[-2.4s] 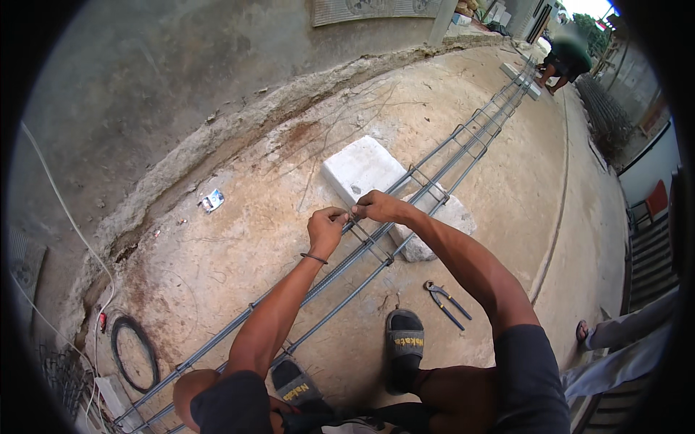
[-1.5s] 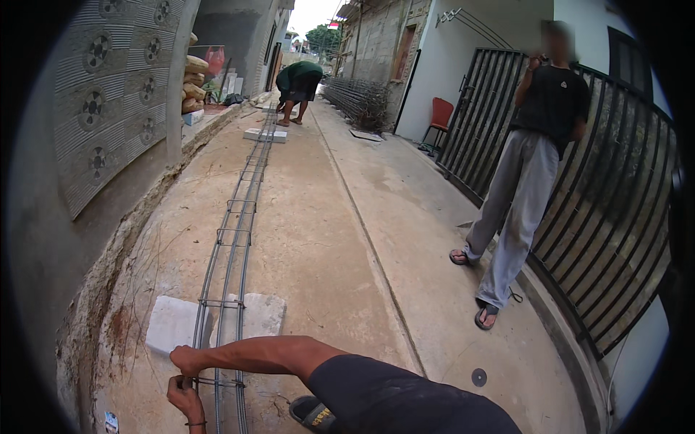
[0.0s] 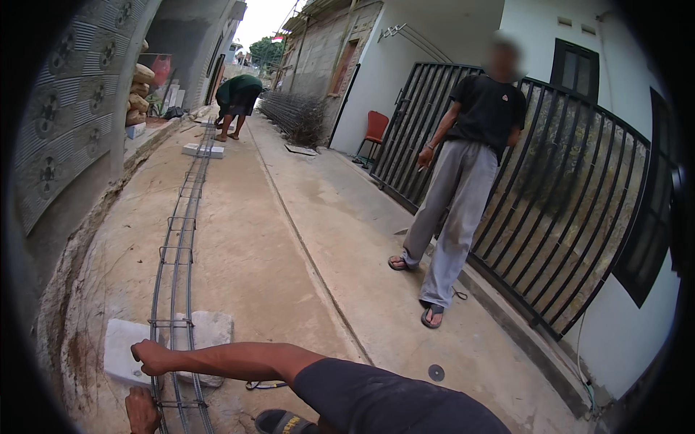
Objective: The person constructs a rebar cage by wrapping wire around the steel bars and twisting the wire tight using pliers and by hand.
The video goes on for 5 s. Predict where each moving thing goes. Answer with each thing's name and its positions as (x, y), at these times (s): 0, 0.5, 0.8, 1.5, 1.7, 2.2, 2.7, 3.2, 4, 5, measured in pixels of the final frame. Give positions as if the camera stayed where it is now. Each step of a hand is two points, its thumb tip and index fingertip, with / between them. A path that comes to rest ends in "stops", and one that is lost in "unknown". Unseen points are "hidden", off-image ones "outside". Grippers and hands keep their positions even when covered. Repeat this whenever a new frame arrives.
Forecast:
pliers with blue and yellow handles: (264, 385) (264, 385) (264, 385) (264, 385) (264, 385) (276, 382) (275, 381) (268, 382) (256, 372) (245, 382)
left hand: (152, 401)/(149, 395) (151, 399)/(147, 403) (149, 398)/(147, 407) (150, 396)/(145, 401) (155, 405)/(146, 400) (145, 407)/(149, 395) (146, 410)/(148, 399) (153, 409)/(147, 410) stops
right hand: (148, 368)/(142, 360) (172, 371)/(170, 368) (174, 383)/(171, 379) (231, 371)/(230, 368) (259, 378)/(258, 373) (278, 396)/(261, 381) (263, 383)/(259, 377) (266, 391)/(256, 382) (250, 378)/(250, 380) (248, 388)/(236, 386)

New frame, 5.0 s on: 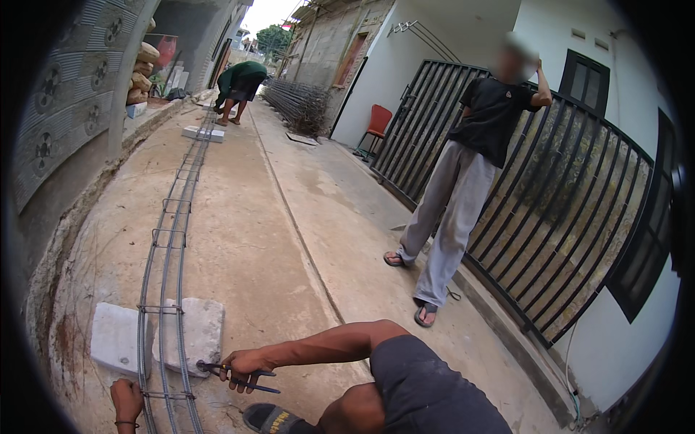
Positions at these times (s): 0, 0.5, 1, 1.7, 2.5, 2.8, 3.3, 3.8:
pliers with blue and yellow handles: (236, 375) (220, 360) (186, 339) (120, 352) (113, 358) (109, 358) (104, 364) (103, 360)
left hand: (135, 386)/(132, 394) (130, 382)/(126, 387) (132, 385)/(138, 400) (145, 397)/(143, 390) (145, 396)/(141, 390) (142, 393)/(135, 387) (130, 373)/(127, 363) (103, 356)/(92, 349)
right hand: (238, 381)/(226, 378) (240, 364)/(228, 364) (200, 342)/(189, 337) (131, 348)/(124, 355) (121, 351)/(118, 353) (108, 354)/(107, 348) (113, 374)/(103, 376) (83, 382)/(68, 331)

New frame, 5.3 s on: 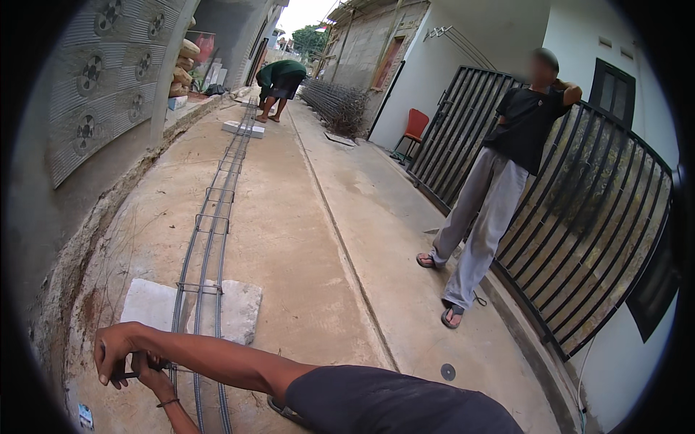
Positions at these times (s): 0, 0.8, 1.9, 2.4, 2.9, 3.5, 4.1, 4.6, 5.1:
pliers with blue and yellow handles: (132, 371) (121, 369) (142, 336) (156, 293) (272, 306) (298, 338) (280, 338) stops
long piece of tie wire: (123, 352) (123, 352) (123, 352) (123, 352) (123, 352) (123, 352) (120, 340) (122, 288) (203, 274)
left hand: (141, 346)/(146, 350) (136, 346)/(138, 346) (142, 351)/(124, 335) (166, 353)/(171, 355) (168, 357)/(171, 358) (175, 368)/(168, 361) (138, 379)/(133, 381) (135, 334)/(134, 335) (200, 371)/(197, 369)
right hand: (106, 378)/(110, 379) (104, 377)/(94, 357) (103, 298)/(108, 312) (149, 211)/(131, 237) (252, 260)/(253, 277) (274, 311)/(276, 322) (291, 318)/(292, 316) (254, 314)/(252, 316) (226, 166)/(208, 175)

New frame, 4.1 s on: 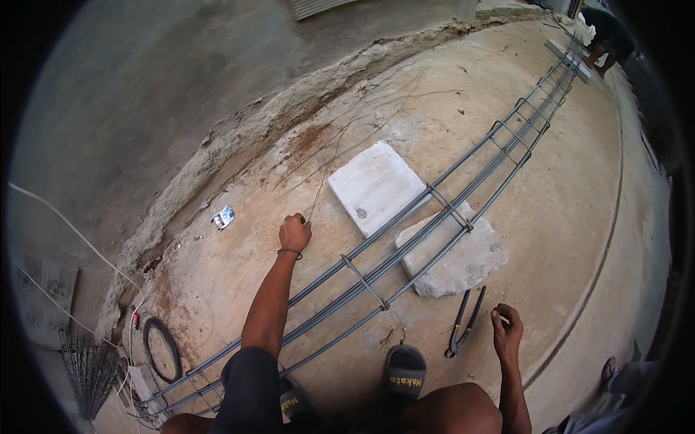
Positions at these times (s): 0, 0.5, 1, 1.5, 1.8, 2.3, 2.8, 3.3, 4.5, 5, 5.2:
long piece of tie wire: (321, 182) (339, 158) (459, 249) (618, 296) (545, 428) (477, 421) (425, 367) (415, 360) (457, 337) (457, 330) (418, 331)
left hand: (309, 225)/(303, 222) (323, 213)/(321, 212) (353, 307)/(353, 303) (428, 364)/(432, 353) (415, 323)/(443, 286) (380, 294)/(402, 264) (416, 279)/(425, 266) (356, 253)/(363, 244) (370, 270)/(365, 283) (370, 270)/(361, 279) (367, 269)/(355, 273)
right hand: (495, 313)/(498, 309) (471, 292)/(468, 287) (590, 113)/(551, 100) unknown

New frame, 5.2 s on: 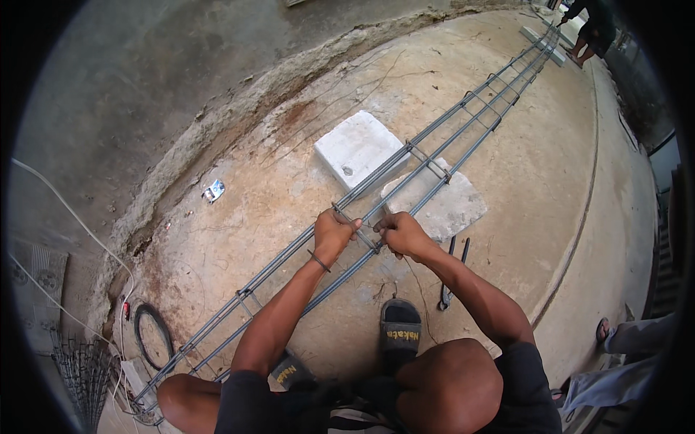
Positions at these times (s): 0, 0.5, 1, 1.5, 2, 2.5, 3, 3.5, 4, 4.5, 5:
long piece of tie wire: (413, 271) (414, 276) (425, 278) (406, 280) (430, 277) (435, 285) (435, 278) (424, 295) (439, 280) (427, 260) (472, 247)
left hand: (359, 219)/(348, 225) (354, 211)/(361, 204) (341, 210)/(346, 203) (355, 216)/(358, 213) (356, 215)/(357, 211) (351, 215)/(347, 214) (340, 222)/(339, 219) (340, 232)/(339, 227) (355, 241)/(347, 244) (347, 215)/(352, 220) (345, 237)/(347, 239)
right hand: (386, 233)/(380, 231) (377, 227)/(371, 227) (375, 220)/(370, 225) (374, 223)/(367, 226) (381, 229)/(383, 230) (369, 237)/(369, 239) (363, 230)/(370, 228) (360, 228)/(362, 232) (364, 225)/(366, 230) (375, 233)/(374, 231) (362, 218)/(365, 219)

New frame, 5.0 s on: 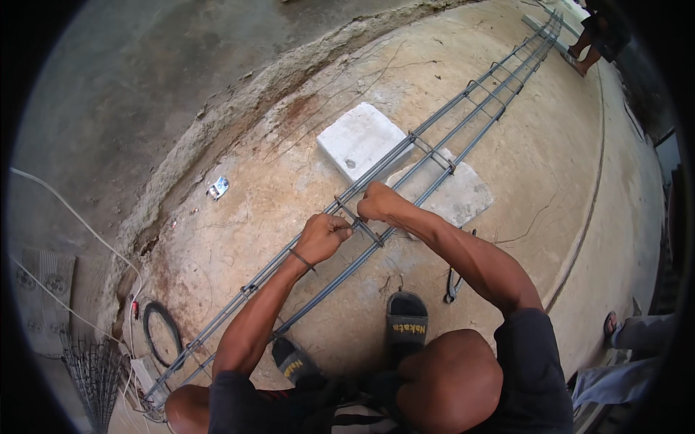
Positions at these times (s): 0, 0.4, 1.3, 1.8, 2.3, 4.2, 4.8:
long piece of tie wire: (478, 239) (495, 216) (490, 234) (444, 243) (460, 170) (376, 105) (438, 114)
left hand: (348, 231)/(350, 232) (355, 250)/(351, 249) (354, 229)/(357, 225) (345, 219)/(343, 218) (353, 221)/(353, 225) (373, 201)/(366, 206) (364, 220)/(358, 222)
right hand: (365, 211)/(369, 212) (359, 215)/(363, 213) (361, 226)/(363, 219) (361, 228)/(361, 220) (362, 215)/(360, 208) (356, 201)/(354, 192) (527, 172)/(542, 155)

